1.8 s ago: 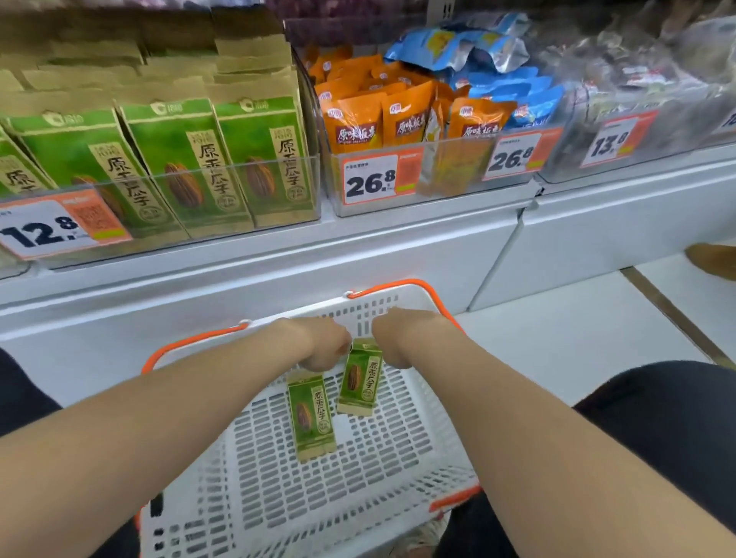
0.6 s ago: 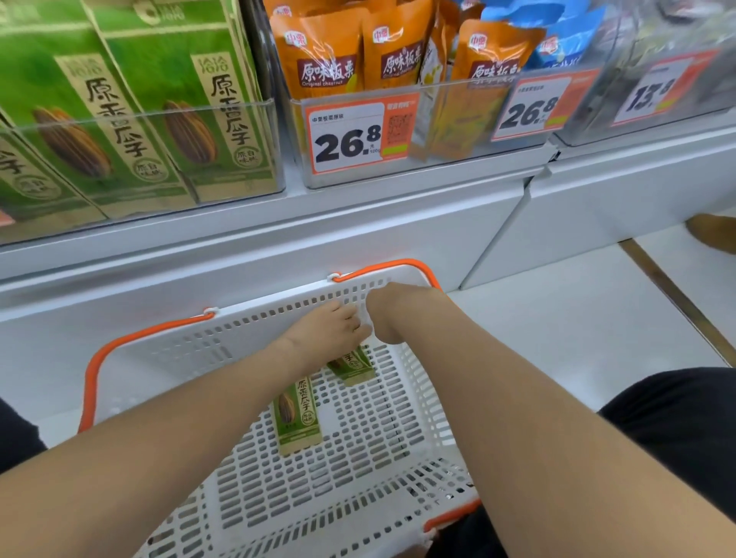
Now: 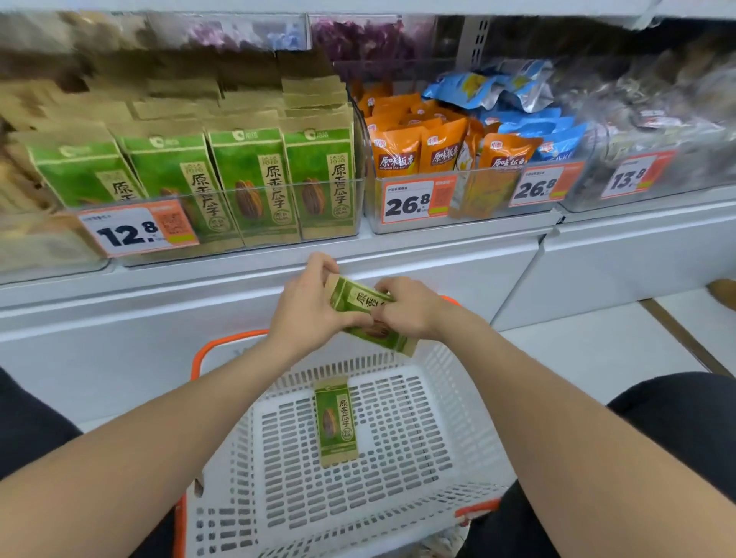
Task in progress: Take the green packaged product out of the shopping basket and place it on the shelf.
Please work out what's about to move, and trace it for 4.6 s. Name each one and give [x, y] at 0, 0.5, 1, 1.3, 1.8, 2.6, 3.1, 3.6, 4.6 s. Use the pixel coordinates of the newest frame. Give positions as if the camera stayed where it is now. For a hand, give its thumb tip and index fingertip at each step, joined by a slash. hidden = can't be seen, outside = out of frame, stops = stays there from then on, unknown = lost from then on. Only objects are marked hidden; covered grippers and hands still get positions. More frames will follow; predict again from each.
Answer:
green sunflower seed packet: [370, 314] [348, 240] [321, 114] [276, 65] [257, 98] [241, 138] [239, 140] [246, 164] [258, 184]
left hand: [377, 322]/[339, 280] [298, 163]/[311, 228] [223, 21]/[245, 51] [245, 109]/[251, 124] [251, 171]/[257, 126] [239, 149]/[238, 134] [206, 110]/[233, 126] [206, 89]/[234, 101] [282, 151]/[252, 79]
right hand: [375, 310]/[373, 309] [385, 192]/[362, 240] [351, 40]/[346, 63] [297, 28]/[318, 25] [283, 128]/outside [263, 148]/[242, 92] [254, 122]/[234, 81] [248, 136]/[236, 99] [294, 138]/[306, 81]

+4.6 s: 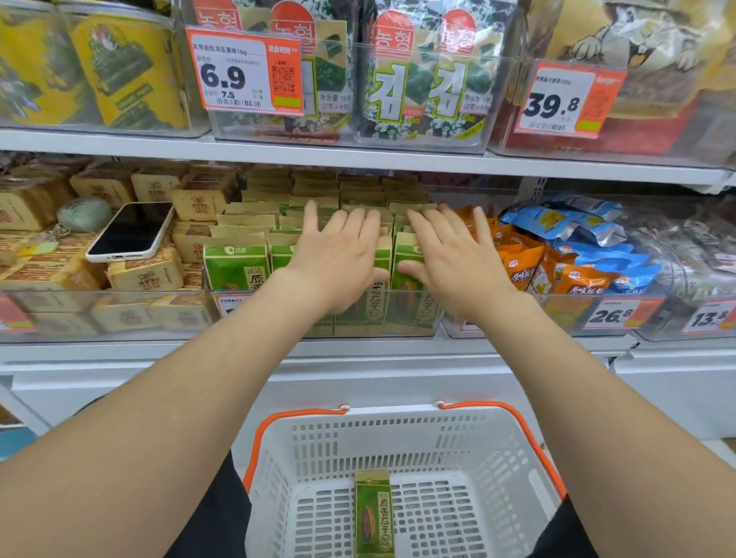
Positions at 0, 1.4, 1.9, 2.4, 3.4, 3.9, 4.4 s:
green sunflower seed packet: [373, 518] [373, 518] [373, 518] [409, 522] [392, 367] [379, 261] [347, 237]
left hand: [390, 266]/[373, 209] [423, 447]/[406, 449] unknown
right hand: [401, 257]/[415, 213] [455, 433]/[449, 417] unknown

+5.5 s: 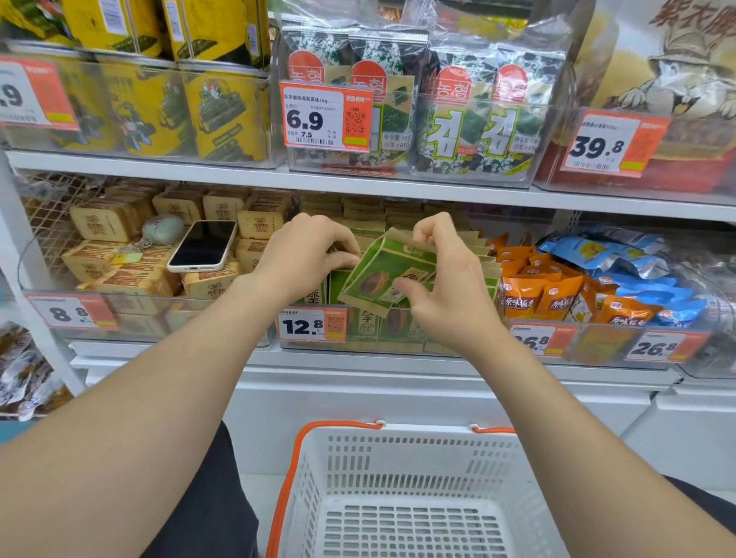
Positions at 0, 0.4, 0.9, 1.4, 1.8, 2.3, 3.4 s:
green sunflower seed packet: [389, 275] [383, 259] [373, 273] [359, 276] [360, 282] [353, 293] [356, 307]
left hand: [360, 257]/[360, 260] [346, 256]/[357, 261] [348, 251]/[355, 257] [343, 257]/[361, 262] [342, 250]/[354, 257] [350, 251]/[356, 253] [417, 308]/[384, 230]
right hand: [398, 283]/[419, 250] [397, 272]/[419, 245] [391, 280]/[374, 242] [355, 264]/[348, 238] [353, 275]/[347, 240] [357, 272]/[355, 261] [430, 246]/[433, 232]

